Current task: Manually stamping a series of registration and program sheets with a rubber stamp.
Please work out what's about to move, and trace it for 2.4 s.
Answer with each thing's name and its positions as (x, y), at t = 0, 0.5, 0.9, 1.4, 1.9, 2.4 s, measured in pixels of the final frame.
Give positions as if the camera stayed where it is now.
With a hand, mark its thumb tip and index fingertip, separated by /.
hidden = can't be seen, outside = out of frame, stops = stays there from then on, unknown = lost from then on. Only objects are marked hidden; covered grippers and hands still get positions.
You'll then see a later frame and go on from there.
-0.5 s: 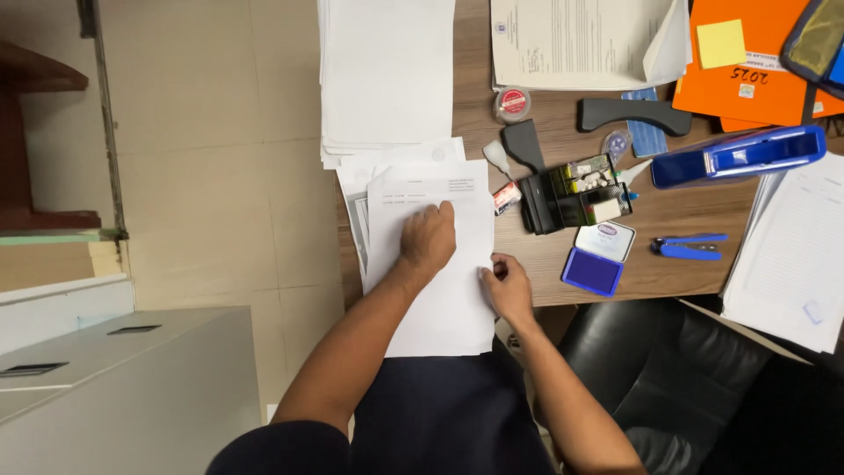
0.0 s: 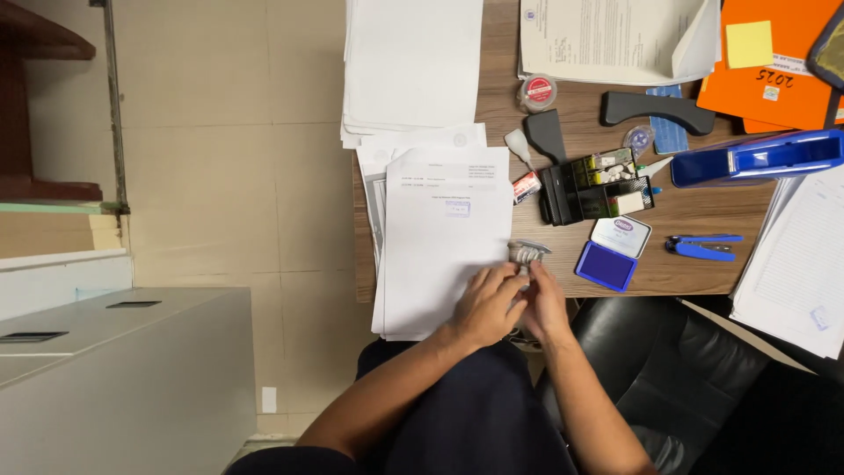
metal rubber date stamp: (526, 256) (546, 245) (543, 250) stops
white sheet with a few printed lines and blue stamp mark: (446, 244) (446, 244) (440, 245) (415, 214) (292, 151) (355, 125)
left hand: (522, 302)/(520, 273) (448, 339)/(457, 292) (453, 324)/(453, 293) (356, 239)/(358, 235) (230, 190)/(210, 175) (365, 187)/(362, 180)
right hand: (536, 262)/(522, 262) (533, 252)/(558, 234) (542, 267)/(554, 253) (515, 245)/(491, 252) (493, 274)/(491, 258) (497, 282)/(493, 268)

